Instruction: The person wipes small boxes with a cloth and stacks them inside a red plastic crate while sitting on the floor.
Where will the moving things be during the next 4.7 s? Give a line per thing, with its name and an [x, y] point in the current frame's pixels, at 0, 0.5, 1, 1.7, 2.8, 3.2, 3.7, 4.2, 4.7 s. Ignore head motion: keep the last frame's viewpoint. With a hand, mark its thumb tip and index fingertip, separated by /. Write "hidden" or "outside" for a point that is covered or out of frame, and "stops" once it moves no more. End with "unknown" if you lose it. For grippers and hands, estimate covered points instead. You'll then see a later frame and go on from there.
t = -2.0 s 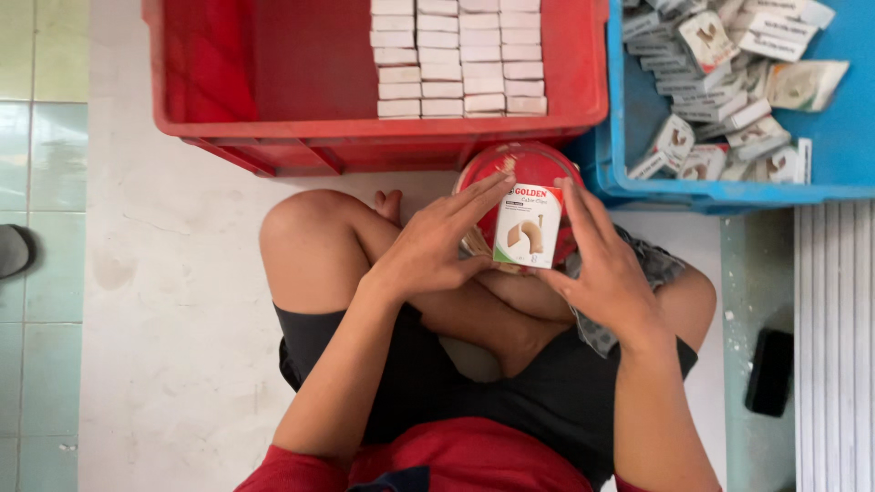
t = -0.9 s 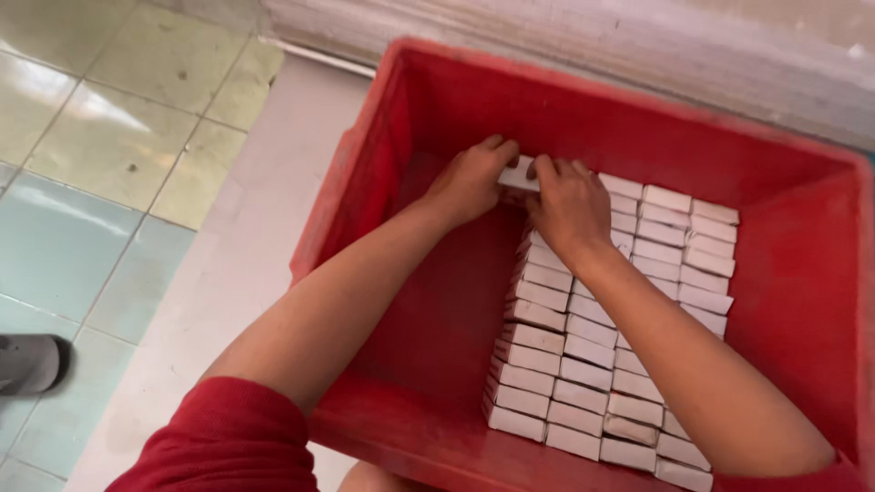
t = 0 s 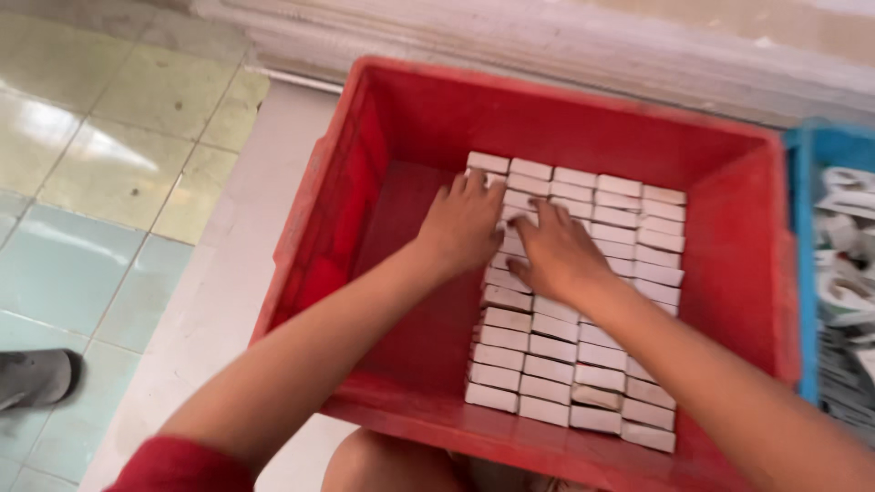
left hand: [499, 233]/[497, 196] outside outside outside outside outside outside/[818, 465] outside/[842, 482] outside/[847, 489]
right hand: [513, 268]/[517, 222] outside outside outside outside outside outside/[831, 489] outside outside

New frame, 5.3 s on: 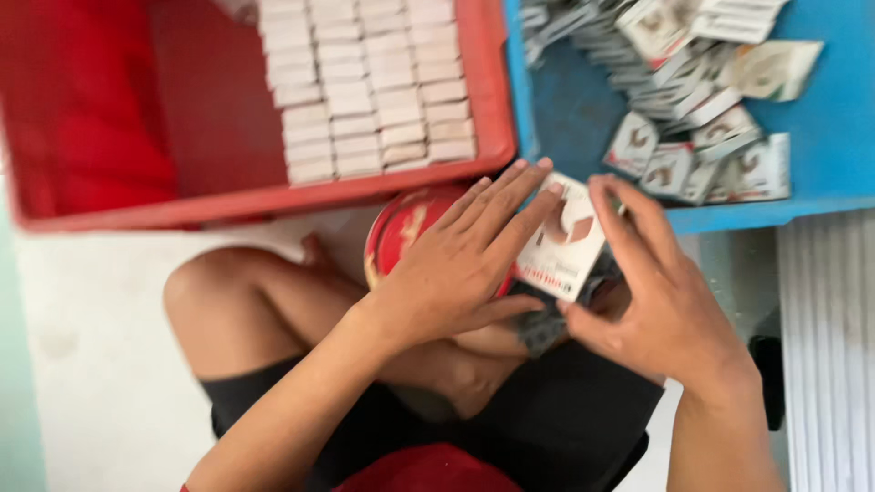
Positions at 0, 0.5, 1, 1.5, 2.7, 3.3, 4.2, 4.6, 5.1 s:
small white Golden cable clips box: [562, 236] [440, 290] [441, 285] [439, 285] hidden [432, 294] [451, 286] [447, 272] [443, 269]
grey patterned cloth: [550, 323] [550, 323] [577, 267] [552, 255] [486, 285] [500, 247] [531, 284] [520, 320] [526, 312]
left hand: [542, 311]/[556, 194] [444, 333]/[431, 253] [446, 329]/[436, 252] [453, 328]/[434, 254] [438, 320]/[421, 237] [432, 335]/[408, 250] [439, 324]/[429, 287] [405, 271]/[440, 263] [453, 319]/[435, 233]
right hand: [568, 304]/[592, 186] [456, 333]/[460, 259] [496, 302]/[510, 253] [589, 312]/[582, 265] [469, 346]/[431, 316] [490, 282]/[452, 244] [510, 337]/[498, 286] [492, 367]/[474, 317] [496, 359]/[466, 327]

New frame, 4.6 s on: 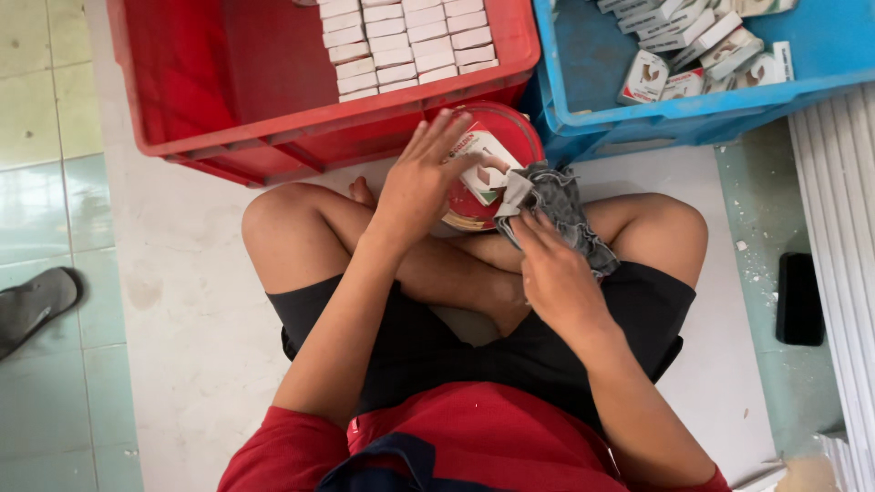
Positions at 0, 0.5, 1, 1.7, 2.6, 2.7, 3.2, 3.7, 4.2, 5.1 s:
small white Golden cable clips box: [487, 167] [483, 170] [481, 190] [475, 191] [482, 171] [480, 174] [480, 172] [482, 163] [487, 167] [487, 177]
grey patterned cloth: [554, 212] [559, 191] [550, 156] [528, 143] [546, 176] [546, 178] [553, 181] [526, 157] [516, 124] [519, 145]
left hand: [450, 172]/[480, 158] [493, 220]/[475, 136] [478, 234]/[474, 143] [479, 225]/[449, 131] [495, 224]/[476, 133] [494, 222]/[475, 135] [492, 221]/[476, 143] [496, 213]/[478, 126] [492, 209]/[471, 123] [503, 216]/[479, 128]
right hand: [531, 257]/[512, 213] [535, 237]/[507, 208] [506, 186]/[489, 165] [491, 179]/[469, 154] [510, 198]/[518, 150] [507, 198]/[516, 152] [505, 197]/[495, 148] [526, 193]/[496, 179] [512, 139]/[473, 106] [522, 149]/[486, 124]

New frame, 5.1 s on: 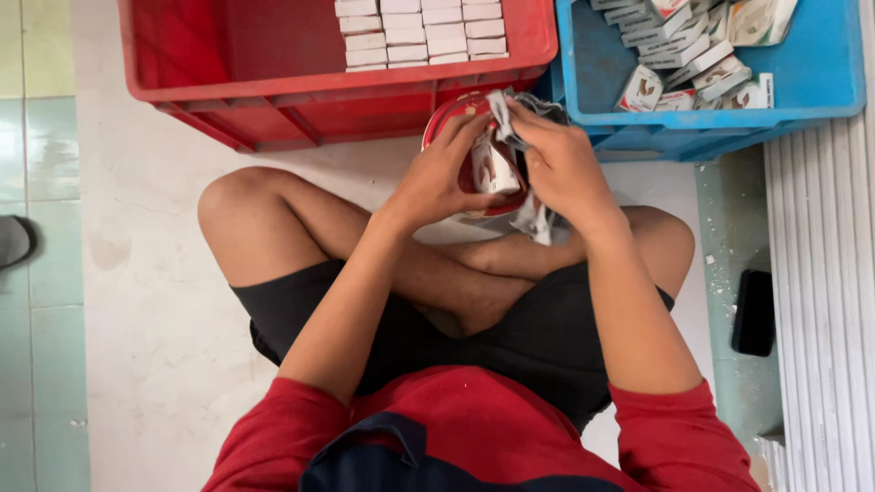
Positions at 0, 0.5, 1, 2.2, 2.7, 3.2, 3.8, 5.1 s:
small white Golden cable clips box: [495, 165] [479, 165] [473, 168] [464, 151] [478, 166] [472, 146] hidden [498, 155]
grey patterned cloth: [530, 137] [535, 170] [550, 154] [515, 131] [523, 121] [525, 120] [523, 147] [548, 168]
left hand: [506, 205]/[492, 116] [478, 219]/[469, 118] [471, 215]/[466, 130] [481, 197]/[453, 107] [464, 180]/[463, 98] [473, 166]/[475, 131] [457, 173]/[477, 141] [489, 179]/[489, 146]
right hand: [533, 141]/[501, 112] [532, 216]/[496, 194] [506, 171]/[485, 146] [536, 182]/[486, 154] [506, 145]/[464, 115] [554, 166]/[499, 129] [497, 202]/[471, 159] [555, 189]/[524, 155]

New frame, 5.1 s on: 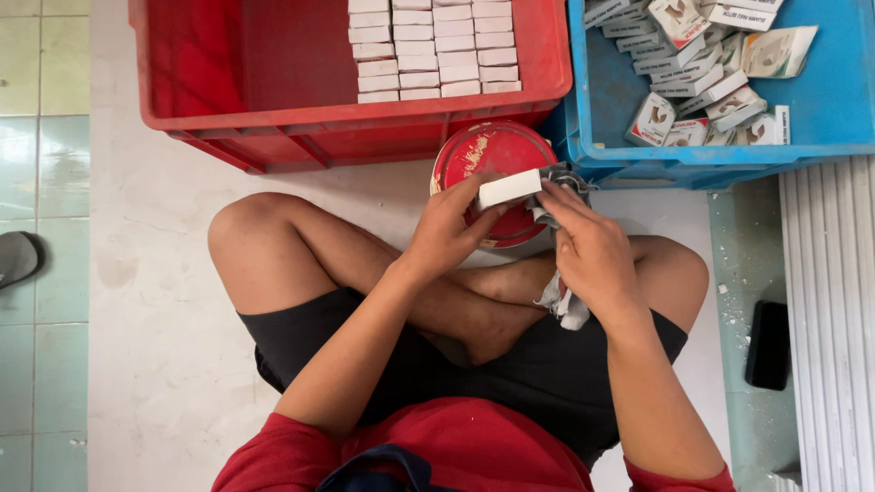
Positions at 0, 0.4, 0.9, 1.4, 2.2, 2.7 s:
grey patterned cloth: [562, 205] [535, 186] [560, 158] [525, 190] [634, 210] [611, 217]
left hand: [500, 212]/[502, 180] [487, 226]/[501, 180] [501, 213]/[507, 180] [482, 223]/[495, 187] [477, 213]/[513, 197] [509, 224]/[519, 198]
right hand: [568, 225]/[537, 190] [521, 239]/[496, 203] [570, 215]/[540, 174] [518, 245]/[487, 206] [616, 250]/[594, 226] [561, 197]/[567, 169]

